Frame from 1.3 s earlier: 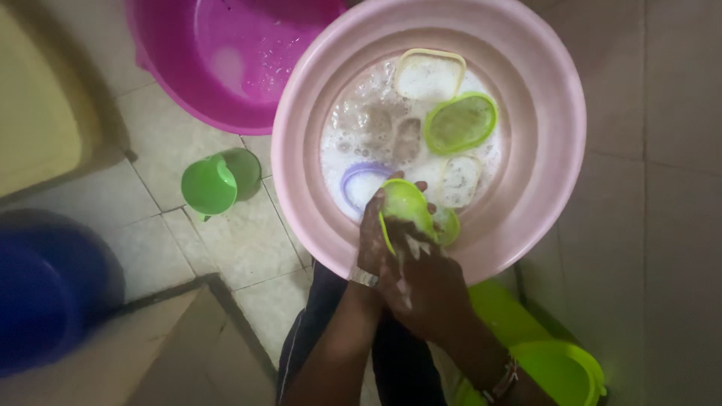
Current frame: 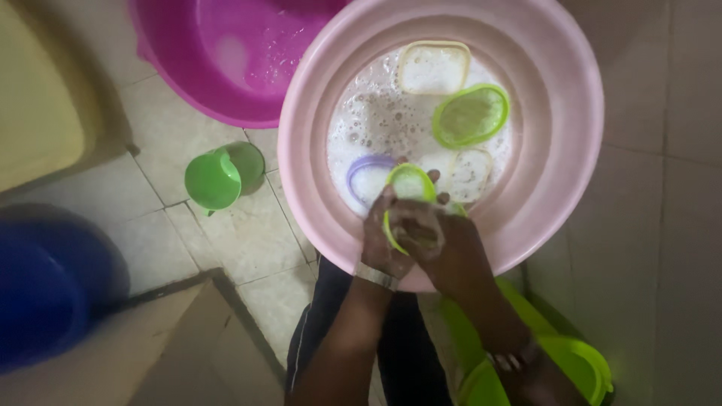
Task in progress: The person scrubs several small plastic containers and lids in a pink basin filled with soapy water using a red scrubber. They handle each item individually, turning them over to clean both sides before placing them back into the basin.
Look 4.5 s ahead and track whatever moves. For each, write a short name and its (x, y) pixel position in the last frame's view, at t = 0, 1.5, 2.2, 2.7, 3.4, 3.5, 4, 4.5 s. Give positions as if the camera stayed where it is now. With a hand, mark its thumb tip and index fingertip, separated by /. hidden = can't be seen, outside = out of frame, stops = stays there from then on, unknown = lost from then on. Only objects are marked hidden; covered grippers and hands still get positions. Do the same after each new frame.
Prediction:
lime green oval soap dish: (410, 200) (420, 221) (413, 205) (403, 229) (390, 208) (389, 208) (400, 209) (392, 196)
left hand: (386, 193)/(407, 170) (368, 197)/(431, 193) (378, 201)/(415, 190) (381, 199)/(411, 191) (369, 192)/(402, 180) (359, 192)/(396, 181) (364, 199)/(381, 183) (385, 202)/(365, 180)
right hand: (397, 237)/(397, 209) (391, 254)/(398, 224) (394, 238)/(404, 229) (404, 222)/(408, 211) (396, 226)/(407, 210) (394, 237)/(397, 220) (421, 172)/(424, 170) (377, 140)/(382, 120)

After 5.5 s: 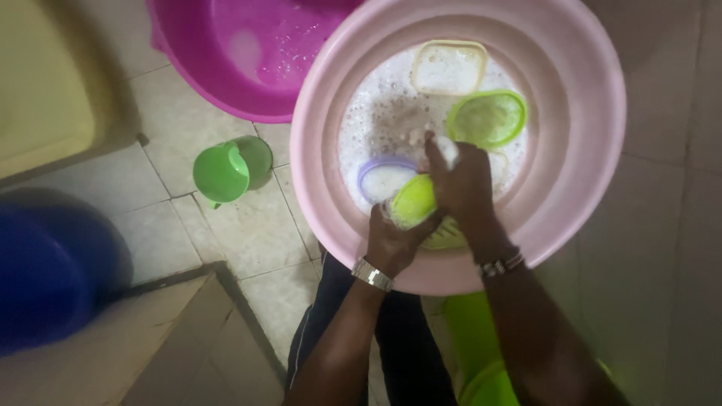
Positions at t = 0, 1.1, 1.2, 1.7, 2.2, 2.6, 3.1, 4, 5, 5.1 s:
lime green oval soap dish: (415, 200) (424, 209) (410, 205) (395, 188) (416, 199) (412, 214) (435, 211) hidden (380, 192) (369, 192)
left hand: (439, 222)/(433, 203) (405, 222)/(404, 185) (409, 223)/(394, 185) (396, 213)/(396, 184) (415, 224)/(392, 186) (420, 227)/(412, 204) (444, 239)/(437, 221) (438, 234)/(422, 203) (363, 203)/(367, 180) (368, 193)/(363, 178)
right hand: (423, 148)/(436, 158) (443, 147)/(452, 155) (418, 167)/(429, 157) (399, 185)/(428, 147) (438, 138)/(454, 144) (417, 188)/(436, 167) (447, 160)/(438, 171) (410, 212)/(414, 183) (372, 141)/(370, 107) (388, 123)/(394, 92)

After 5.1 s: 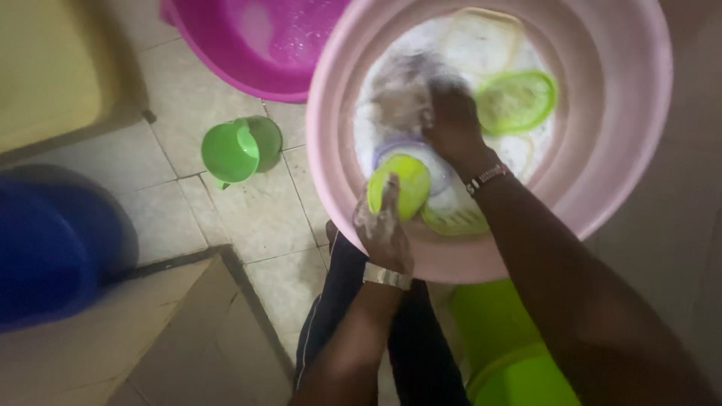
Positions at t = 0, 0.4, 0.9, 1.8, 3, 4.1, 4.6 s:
lime green oval soap dish: (399, 186) (401, 182) (443, 173) (436, 215) (455, 201) (473, 203) (487, 236)
red scrubber: hidden hidden hidden (445, 200) hidden (540, 180) (533, 226)
left hand: (398, 187)/(393, 170) (409, 190)/(393, 172) (454, 210)/(443, 191) (459, 223)/(460, 212) (470, 222)/(464, 208) (490, 234)/(467, 196) (508, 260)/(479, 228)
right hand: (419, 109)/(428, 75) (407, 125)/(404, 92) (416, 204)/(410, 199) (425, 215)/(424, 184) (472, 182)/(476, 176) (505, 185)/(499, 167) (512, 225)/(505, 200)

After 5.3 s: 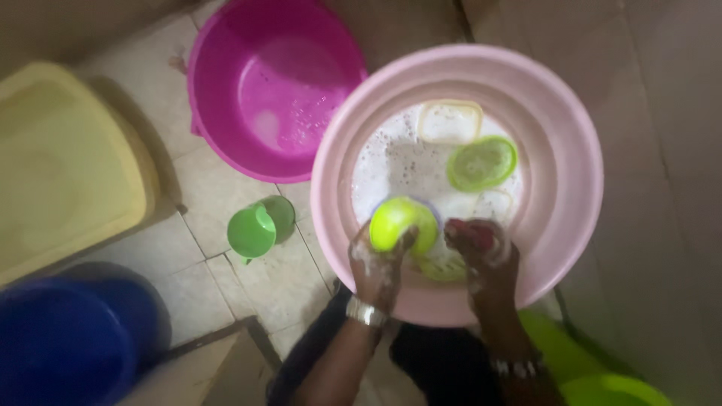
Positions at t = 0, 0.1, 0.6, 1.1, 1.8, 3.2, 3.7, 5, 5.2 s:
lime green oval soap dish: (403, 226) (396, 217) (371, 173) (382, 164) (423, 214) (408, 220) (419, 224) stops
red scrubber: (472, 235) (461, 224) (423, 166) (396, 201) (459, 214) (432, 250) (462, 234) (459, 232) (469, 224)
left hand: (409, 230)/(405, 220) (402, 222)/(396, 206) (387, 176)/(381, 168) (393, 170)/(381, 154) (436, 232)/(434, 200) (430, 239)/(431, 203) (428, 239)/(429, 200) (434, 244)/(438, 219) (428, 243)/(427, 209)
right hand: (455, 235)/(462, 225) (446, 225)/(448, 219) (415, 169)/(422, 162) (401, 211)/(395, 197) (456, 216)/(447, 195) (424, 251)/(419, 217) (445, 227)/(450, 216) (451, 236)/(447, 219) (458, 220)/(456, 207)

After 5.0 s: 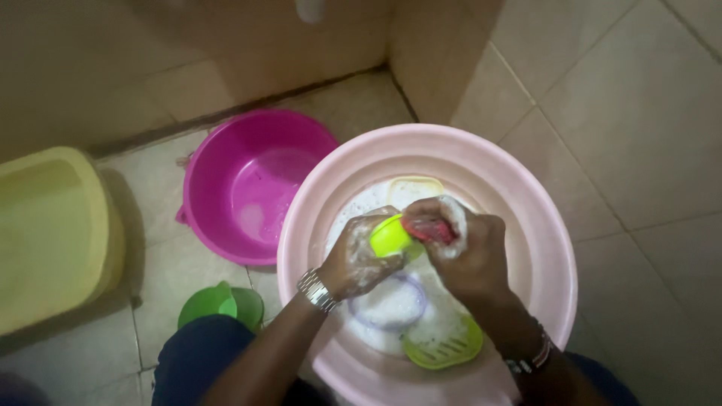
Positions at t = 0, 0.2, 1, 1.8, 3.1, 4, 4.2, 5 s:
lime green oval soap dish: (394, 236) (393, 233) (411, 238) (397, 230) (413, 214) (406, 234) (405, 227) (409, 196)
red scrubber: (430, 230) (441, 228) (448, 199) hidden hidden hidden hidden hidden
left hand: (409, 259)/(412, 234) (402, 255)/(399, 222) (383, 245)/(400, 223) (383, 234)/(394, 217) (423, 237)/(421, 223) (388, 233)/(389, 203) (356, 221)/(374, 191) (359, 205)/(379, 187)
right hand: (423, 237)/(416, 215) (430, 226)/(426, 211) (463, 192)/(444, 207) (403, 199)/(407, 184) (450, 203)/(431, 196) (411, 218)/(417, 187) (437, 231)/(449, 191) (376, 238)/(386, 198)

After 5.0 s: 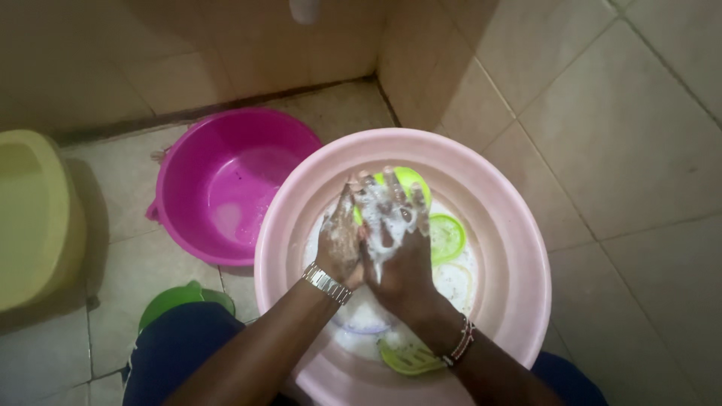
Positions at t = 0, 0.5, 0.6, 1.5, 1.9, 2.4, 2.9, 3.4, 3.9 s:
lime green oval soap dish: (397, 194) (408, 216) (410, 224) (386, 214) (377, 216) (354, 240) (321, 236) (348, 242) (345, 230)
red scrubber: hidden (445, 180) (446, 182) hidden hidden hidden hidden hidden (342, 237)
left hand: (347, 201)/(367, 185) (383, 253)/(370, 194) (375, 241)/(383, 193) (359, 233)/(352, 196) (361, 229)/(344, 204) (316, 211)/(355, 201) (278, 213)/(325, 197) (322, 206)/(354, 209) (321, 208)/(354, 218)
right hand: (367, 231)/(379, 192) (452, 189)/(454, 175) (450, 187)/(449, 170) (425, 238)/(431, 190) (410, 214)/(408, 205) (400, 219)/(407, 208) (371, 248)/(369, 241) (335, 232)/(338, 219) (337, 250)/(339, 231)

